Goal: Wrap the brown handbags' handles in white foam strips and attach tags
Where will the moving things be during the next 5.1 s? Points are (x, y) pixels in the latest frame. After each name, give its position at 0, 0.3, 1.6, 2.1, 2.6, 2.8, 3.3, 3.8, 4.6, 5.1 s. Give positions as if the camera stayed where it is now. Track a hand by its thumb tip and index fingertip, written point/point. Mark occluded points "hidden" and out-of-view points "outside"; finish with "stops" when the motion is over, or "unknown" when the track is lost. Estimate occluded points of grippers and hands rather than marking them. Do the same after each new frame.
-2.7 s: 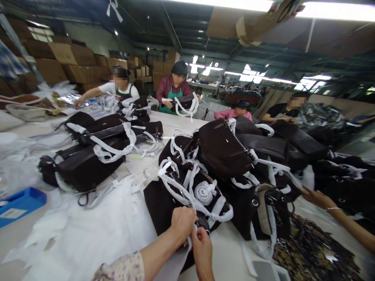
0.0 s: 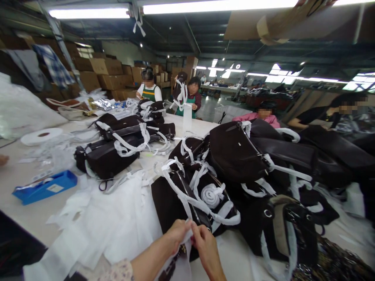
white foam wrapping sheet: (183, 256) (181, 256) (178, 259) (188, 241) (187, 231) (181, 253) (182, 256) (180, 253) (180, 251) (182, 250)
left hand: (196, 217)/(193, 230) (194, 216)/(192, 229) (190, 223)/(194, 229) (194, 217)/(193, 225) (194, 216)/(194, 218) (194, 217)/(193, 222) (193, 216)/(191, 224) (193, 215)/(190, 225) (194, 214)/(193, 222) (193, 211)/(192, 220)

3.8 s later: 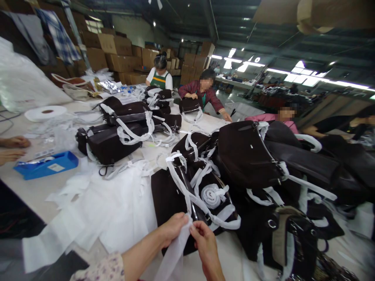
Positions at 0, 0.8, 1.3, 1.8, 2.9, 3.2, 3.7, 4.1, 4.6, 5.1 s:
white foam wrapping sheet: (175, 251) (175, 248) (177, 248) (176, 248) (177, 246) (177, 243) (173, 244) (176, 243) (172, 244) (172, 245)
left hand: (192, 215)/(188, 223) (193, 213)/(191, 220) (192, 210)/(190, 218) (192, 211)/(190, 219) (192, 209)/(188, 221) (192, 213)/(188, 219) (191, 219)/(186, 219) (188, 212)/(188, 219) (187, 212)/(183, 214) (187, 215)/(185, 212)
right hand: (190, 225)/(190, 229) (201, 222)/(197, 220) (199, 222)/(193, 226) (196, 221)/(195, 225) (190, 221)/(194, 225) (191, 221)/(192, 226) (193, 223)/(193, 226) (190, 219)/(190, 222) (188, 218)/(189, 223) (192, 219)/(189, 220)

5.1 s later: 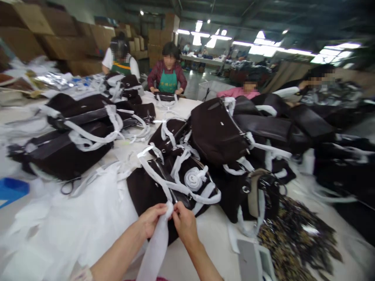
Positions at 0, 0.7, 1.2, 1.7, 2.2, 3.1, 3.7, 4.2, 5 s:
white foam wrapping sheet: (157, 244) (156, 238) (156, 241) (152, 248) (155, 247) (156, 248) (163, 241) (164, 231) (159, 243)
piece of clear tape: hidden hidden outside (207, 279) (168, 214) hidden hidden hidden hidden
left hand: (169, 209)/(167, 206) (170, 210)/(171, 206) (170, 210)/(170, 207) (172, 209)/(164, 209) (170, 212)/(161, 214) (170, 211)/(162, 214) (168, 214)/(164, 216) (163, 216)/(166, 214) (163, 211)/(164, 212)
right hand: (174, 211)/(171, 213) outside outside outside (171, 212)/(174, 221) (170, 216)/(173, 217) (171, 212)/(166, 217) (167, 215)/(168, 217) (168, 214)/(168, 215)

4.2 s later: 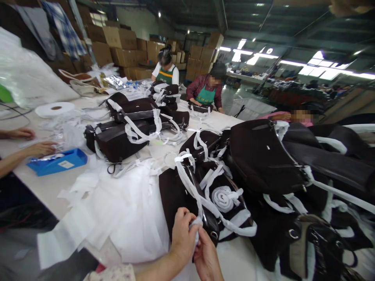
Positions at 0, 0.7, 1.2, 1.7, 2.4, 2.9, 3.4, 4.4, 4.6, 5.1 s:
white foam wrapping sheet: (194, 242) (187, 251) (181, 278) (183, 267) (182, 257) (183, 257) (183, 257) (180, 253) stops
leopard-print charm tag with tassel: hidden hidden hidden hidden outside outside (169, 280) (179, 276) (176, 271) (169, 274)
left hand: (195, 226)/(197, 224) (192, 220)/(194, 221) (202, 240)/(203, 228) (197, 246)/(194, 239) (191, 239)/(192, 247) unknown
right hand: (199, 226)/(196, 228) (200, 226)/(197, 226) (201, 224)/(199, 228) (204, 233)/(197, 228) (185, 263)/(188, 261) unknown

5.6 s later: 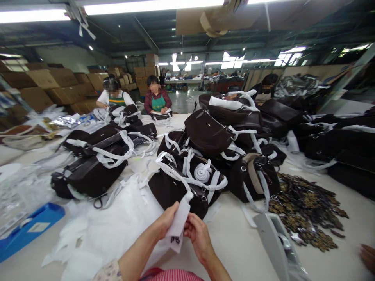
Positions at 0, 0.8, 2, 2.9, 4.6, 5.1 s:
white foam wrapping sheet: (179, 222) (179, 219) (178, 223) (174, 225) (131, 199) (155, 207)
leopard-print charm tag with tassel: (175, 239) (174, 229) hidden hidden hidden hidden
right hand: (188, 215)/(183, 215) (178, 214)/(180, 217) (177, 221)/(179, 220) (181, 211)/(180, 221) unknown

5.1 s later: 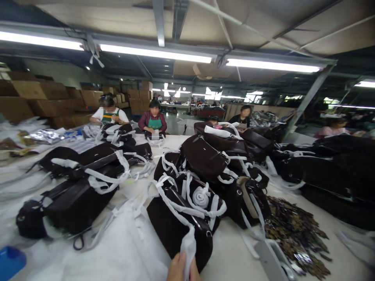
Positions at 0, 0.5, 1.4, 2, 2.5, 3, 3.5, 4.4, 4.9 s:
white foam wrapping sheet: (160, 241) (186, 250) (185, 263) (186, 268) (190, 272) (189, 265) (187, 270) (192, 259) (197, 258)

